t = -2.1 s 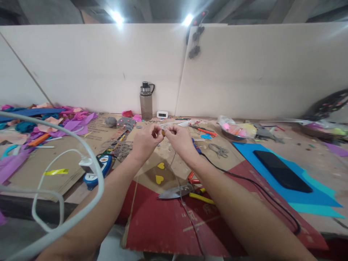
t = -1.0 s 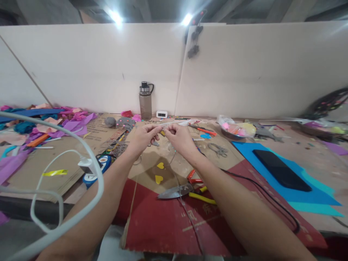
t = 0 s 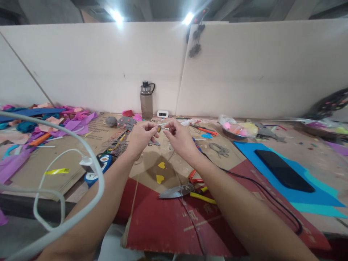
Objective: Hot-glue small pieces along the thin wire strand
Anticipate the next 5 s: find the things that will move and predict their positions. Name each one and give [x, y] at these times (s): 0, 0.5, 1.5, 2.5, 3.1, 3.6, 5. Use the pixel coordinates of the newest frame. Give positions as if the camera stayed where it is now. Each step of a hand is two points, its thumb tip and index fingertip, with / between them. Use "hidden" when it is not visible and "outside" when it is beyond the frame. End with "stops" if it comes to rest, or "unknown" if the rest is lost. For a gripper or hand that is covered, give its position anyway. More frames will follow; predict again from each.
blue hot glue gun: [196, 146] [193, 145] [188, 143] [186, 124] [182, 127] stops
thin brown strand with small yellow piece: [159, 130] [135, 118] [149, 123] [157, 126] stops
left hand: [159, 126]/[158, 129] [134, 115]/[134, 117] [149, 119]/[149, 121] [158, 124]/[156, 127] stops
right hand: [165, 131]/[166, 129] [165, 129]/[164, 135] [192, 147]/[194, 149] [186, 138]/[184, 132] [183, 140]/[181, 135] stops

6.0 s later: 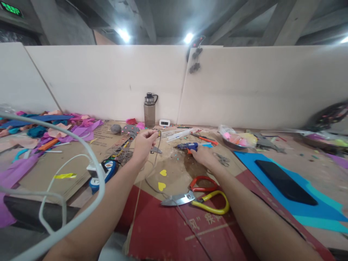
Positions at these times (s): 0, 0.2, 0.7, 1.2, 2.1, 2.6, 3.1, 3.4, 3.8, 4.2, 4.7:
thin brown strand with small yellow piece: [159, 133] [160, 134] [161, 134] [166, 137] [167, 137] [166, 137] [166, 136] [166, 136] [167, 137] [166, 137] [163, 137]
left hand: [159, 133]/[158, 134] [160, 133]/[160, 134] [160, 133]/[160, 133] [165, 135]/[165, 136] [168, 136]/[167, 137] [166, 137]/[164, 138] [165, 136]/[164, 137] [165, 137]/[164, 138] [166, 138]/[166, 138] [165, 138]/[165, 139] [163, 138]/[162, 138]
right hand: [191, 149]/[194, 151] [185, 141]/[188, 141] [163, 139]/[168, 134] [171, 134]/[171, 138] [171, 132]/[173, 140] [169, 133]/[172, 140] [171, 136]/[170, 137] [170, 136]/[170, 138] [171, 135]/[171, 139] [169, 136]/[170, 140] [168, 139]/[167, 141]

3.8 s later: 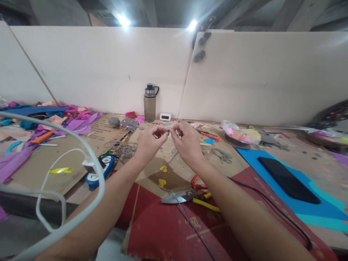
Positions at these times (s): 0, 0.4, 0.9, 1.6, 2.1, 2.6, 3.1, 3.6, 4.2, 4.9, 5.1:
thin brown strand with small yellow piece: [169, 131] [168, 131] [165, 132] [166, 131] [165, 131] [166, 132] [170, 134] [168, 135] [168, 134] [142, 122] [138, 123]
right hand: [173, 130]/[173, 134] [171, 131]/[172, 135] [169, 134]/[169, 135] [168, 131]/[170, 137] [167, 131]/[168, 133] [167, 131]/[170, 133] [174, 132]/[174, 134] [171, 135]/[171, 134] [170, 132]/[173, 136] [159, 147]/[153, 151] unknown

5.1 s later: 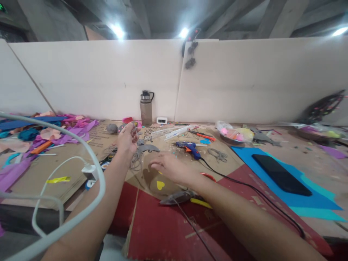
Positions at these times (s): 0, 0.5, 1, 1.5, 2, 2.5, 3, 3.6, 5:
blue hot glue gun: [190, 148] [186, 146] [183, 131] [177, 134] [175, 135] [175, 137] [186, 139] [193, 148] [193, 148]
thin brown strand with small yellow piece: [135, 128] [149, 132] [151, 131] [153, 132] [154, 133] [153, 133] [155, 132] [160, 136] [163, 135]
left hand: [135, 123]/[134, 124] [150, 128]/[147, 129] [151, 130]/[149, 134] [153, 131]/[149, 135] [154, 131]/[151, 134] [153, 130]/[151, 133] [154, 130]/[153, 132] [159, 133]/[158, 134] [162, 134]/[160, 135]

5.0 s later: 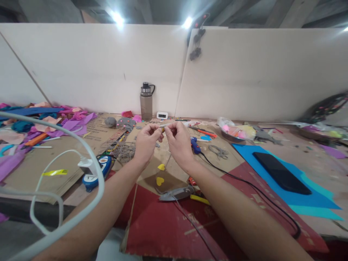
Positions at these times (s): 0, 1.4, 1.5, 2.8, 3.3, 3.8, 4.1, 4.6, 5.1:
blue hot glue gun: [195, 145] [195, 145] [195, 145] [195, 145] [189, 142] [189, 135] [190, 129] [180, 134] [179, 134]
thin brown strand with small yellow piece: [164, 130] [165, 133] [166, 133] [151, 127] [148, 125] [155, 129] [154, 129] [156, 130] [157, 130]
left hand: [163, 129]/[161, 130] [166, 130]/[165, 133] [167, 130]/[166, 132] [151, 123]/[150, 124] [149, 121]/[148, 122] [156, 128]/[154, 132] [155, 128]/[153, 132] [157, 128]/[155, 131] [158, 128]/[156, 130]
right hand: [167, 128]/[169, 129] [169, 131]/[168, 134] [170, 131]/[170, 135] [161, 141]/[158, 145] [193, 144]/[195, 147] unknown

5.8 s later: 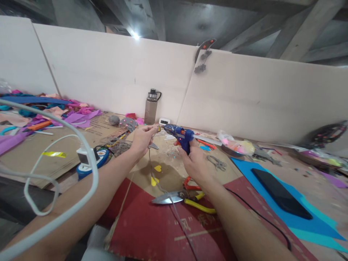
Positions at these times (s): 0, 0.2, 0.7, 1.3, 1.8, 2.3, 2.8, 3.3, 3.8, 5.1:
blue hot glue gun: [182, 135] [180, 135] [180, 136] [179, 137] [180, 137] [179, 136] [188, 136] [189, 150] [195, 154] hidden
thin brown strand with small yellow piece: [159, 129] [159, 129] [161, 130] [161, 130] [160, 130] [161, 130] [159, 130] [166, 133] [168, 132] [171, 134]
left hand: [160, 126]/[158, 130] [160, 126]/[159, 130] [162, 127]/[161, 130] [162, 127]/[161, 131] [162, 127]/[161, 130] [162, 127]/[161, 130] [160, 126]/[159, 130] [164, 132]/[165, 133] [163, 130]/[165, 129] [171, 134]/[170, 134]
right hand: [180, 147]/[178, 141] [180, 147]/[177, 141] [180, 148]/[177, 142] [179, 148]/[177, 140] [179, 147]/[178, 140] [179, 148]/[177, 140] [184, 145]/[185, 143] [192, 147]/[198, 148] [167, 135]/[173, 131] [175, 130]/[175, 136]

